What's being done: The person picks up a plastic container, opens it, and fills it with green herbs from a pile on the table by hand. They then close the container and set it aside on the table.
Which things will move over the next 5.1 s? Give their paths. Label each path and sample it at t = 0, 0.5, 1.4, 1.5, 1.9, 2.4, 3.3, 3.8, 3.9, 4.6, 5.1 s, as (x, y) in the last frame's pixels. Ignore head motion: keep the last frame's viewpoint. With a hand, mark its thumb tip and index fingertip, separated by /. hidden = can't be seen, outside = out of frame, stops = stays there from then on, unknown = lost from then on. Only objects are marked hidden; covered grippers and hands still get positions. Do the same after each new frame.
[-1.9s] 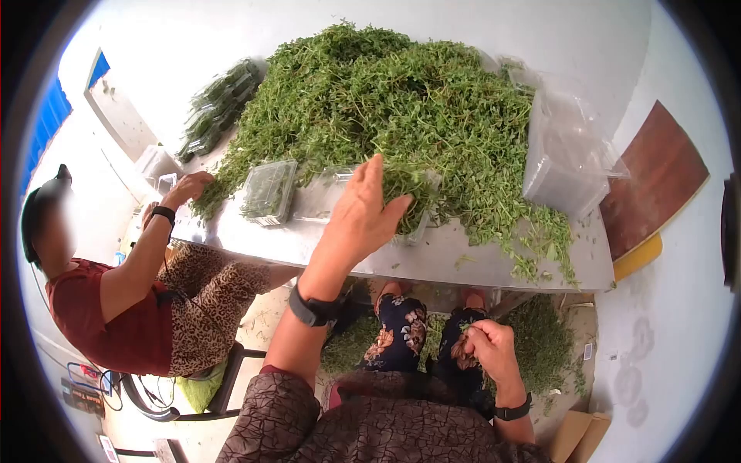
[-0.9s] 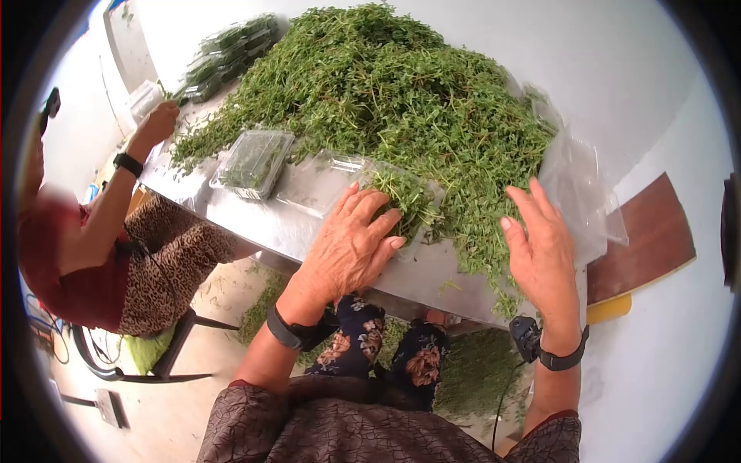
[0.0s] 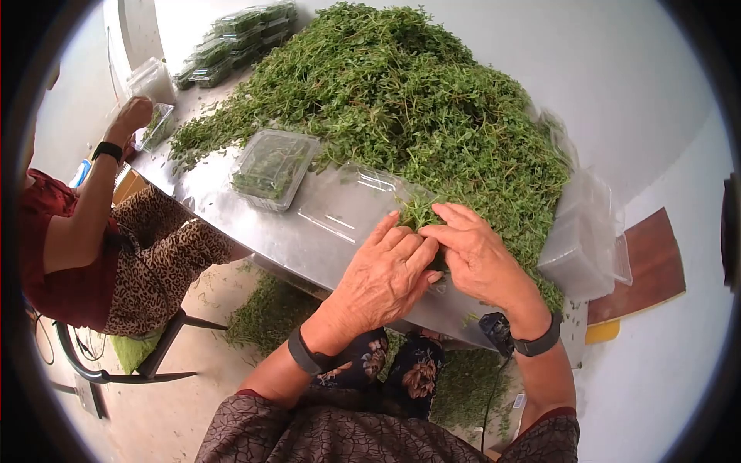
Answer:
left hand: (431, 278)/(431, 252) (430, 276)/(424, 250) (430, 280)/(426, 248) (428, 280)/(430, 244) (430, 281)/(430, 247) (429, 280)/(427, 255) (410, 264)/(412, 229) (438, 283)/(432, 249) (438, 283)/(433, 250) (436, 285)/(431, 255) (424, 276)/(428, 231)
right hand: (452, 242)/(428, 227) (456, 238)/(434, 224) (452, 218)/(436, 205) (475, 213)/(457, 194) (469, 248)/(454, 234) (471, 239)/(465, 227) (468, 246)/(449, 228) (462, 225)/(440, 217) (456, 225)/(435, 216) (441, 211)/(429, 203) (494, 231)/(487, 213)

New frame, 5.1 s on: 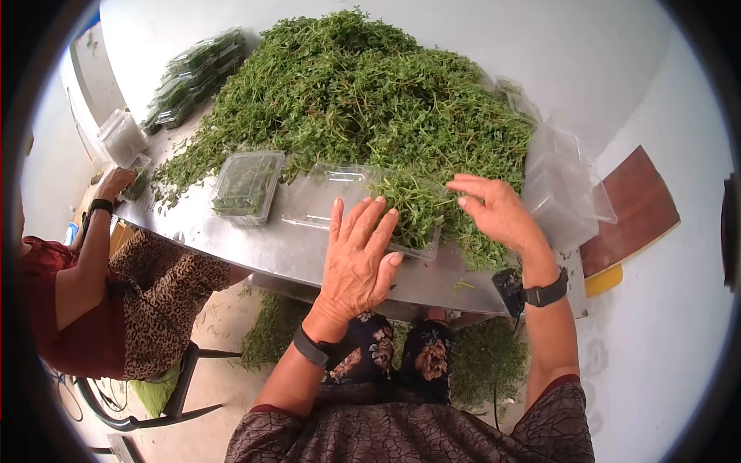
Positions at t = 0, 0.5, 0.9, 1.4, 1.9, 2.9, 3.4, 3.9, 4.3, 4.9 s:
clear plastic clamshell container of herbs: (396, 210) (396, 210) (396, 210) (396, 210) (396, 210) (394, 223) (412, 233) (432, 277) (421, 278) (423, 276)
left hand: (399, 253)/(394, 211) (395, 246)/(386, 207) (372, 241)/(363, 200) (400, 230)/(401, 210) (358, 231)/(362, 200) (282, 260)/(286, 242) (316, 278)/(333, 260) (403, 345)/(430, 339) (344, 235)/(347, 214) (376, 247)/(387, 236)
right hand: (460, 199)/(449, 184) (446, 205)/(444, 204) (439, 233)/(433, 214) (407, 257)/(407, 232) (416, 266)/(417, 245) (421, 259)/(419, 256) (455, 266)/(448, 256) (435, 329)/(435, 318) (437, 345)/(446, 323) (444, 346)/(451, 324)

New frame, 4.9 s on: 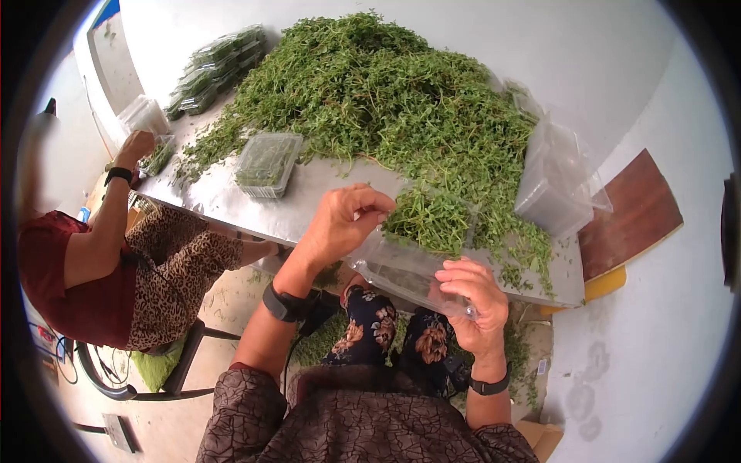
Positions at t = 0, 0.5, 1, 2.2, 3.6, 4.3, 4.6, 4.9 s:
small green herb sprig: hidden hidden hidden hidden (396, 171) (404, 176) (422, 208) hidden
left hand: (381, 217)/(391, 207) (401, 222)/(405, 217) (417, 221)/(424, 219) (422, 217)/(437, 185) (388, 165)/(395, 159) (399, 167)/(411, 167) (410, 207)/(423, 200) (384, 203)/(395, 182)

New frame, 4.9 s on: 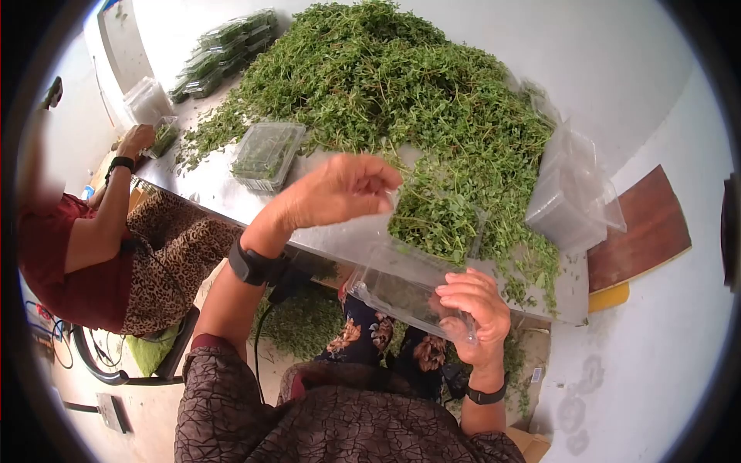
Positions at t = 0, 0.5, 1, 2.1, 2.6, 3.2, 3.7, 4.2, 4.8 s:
clear plastic clamshell container of herbs: (428, 247) (430, 245) hidden (443, 222) (449, 225) (438, 276) (428, 239) (425, 248) (426, 248)
left hand: (387, 207)/(400, 185) (395, 220)/(403, 205) (430, 235)/(454, 218) (389, 175)/(410, 181) (414, 191)/(421, 189) (389, 262)/(394, 232) (388, 235)/(393, 210) (383, 214)/(383, 214) (380, 209)/(381, 201)

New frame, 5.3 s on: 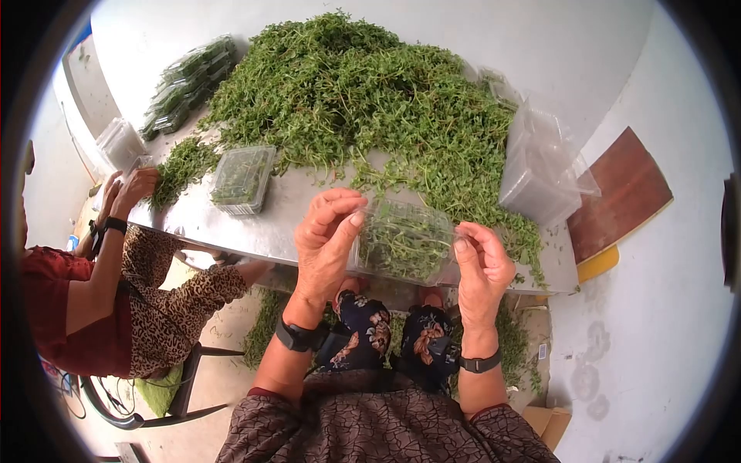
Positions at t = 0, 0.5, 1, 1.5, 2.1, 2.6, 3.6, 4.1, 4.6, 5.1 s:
left hand: (360, 218)/(363, 203) (362, 218)/(362, 209) (362, 215)/(360, 216) (362, 217)/(363, 212) (357, 223)/(364, 210) (355, 222)/(359, 214) (358, 222)/(361, 217) (362, 225)/(360, 215) (353, 250)/(353, 237) (347, 250)/(351, 243)
right hand: (455, 242)/(461, 227) (458, 240)/(461, 234) (458, 240)/(462, 237) (460, 238)/(463, 236) (468, 241)/(467, 227) (469, 240)/(468, 233) (469, 239)/(467, 232) (466, 239)/(472, 219) (455, 261)/(468, 235) (454, 262)/(466, 238)

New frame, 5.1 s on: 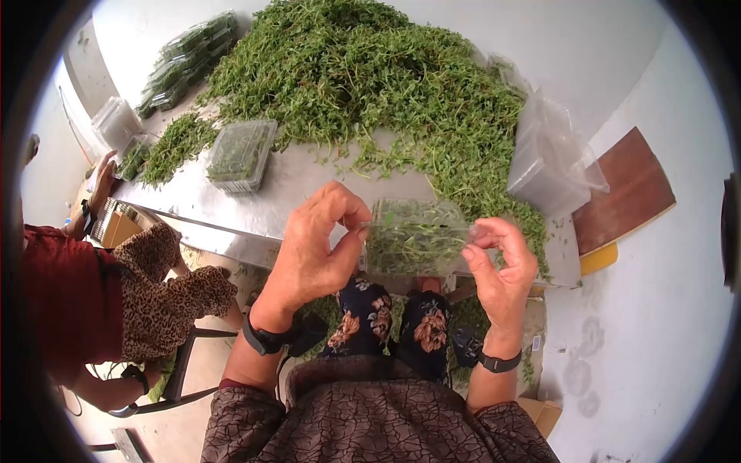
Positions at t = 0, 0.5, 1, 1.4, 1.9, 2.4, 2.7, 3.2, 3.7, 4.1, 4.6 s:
clear plastic clamshell container of herbs: (417, 237) (419, 231) (445, 196) (438, 207) (414, 218) (388, 232) (380, 234) (369, 235) (370, 250) (387, 295) (389, 309)
left hand: (353, 231)/(358, 223) (365, 222)/(365, 205) (363, 216)/(355, 181) (379, 228)/(374, 206) (377, 248)/(372, 215) (322, 248)/(364, 229) (308, 247)/(359, 234) (298, 248)/(348, 235) (304, 256)/(354, 243) (323, 306)/(363, 272) (327, 315)/(364, 282)
right hand: (464, 249)/(478, 224) (468, 237)/(480, 216) (480, 218)/(484, 213) (490, 232)/(484, 233) (466, 254)/(460, 254) (475, 280)/(446, 275) (459, 286)/(432, 286) (424, 290)/(411, 298) (448, 299)/(444, 295) (456, 333)/(447, 328) (459, 330)/(468, 311)

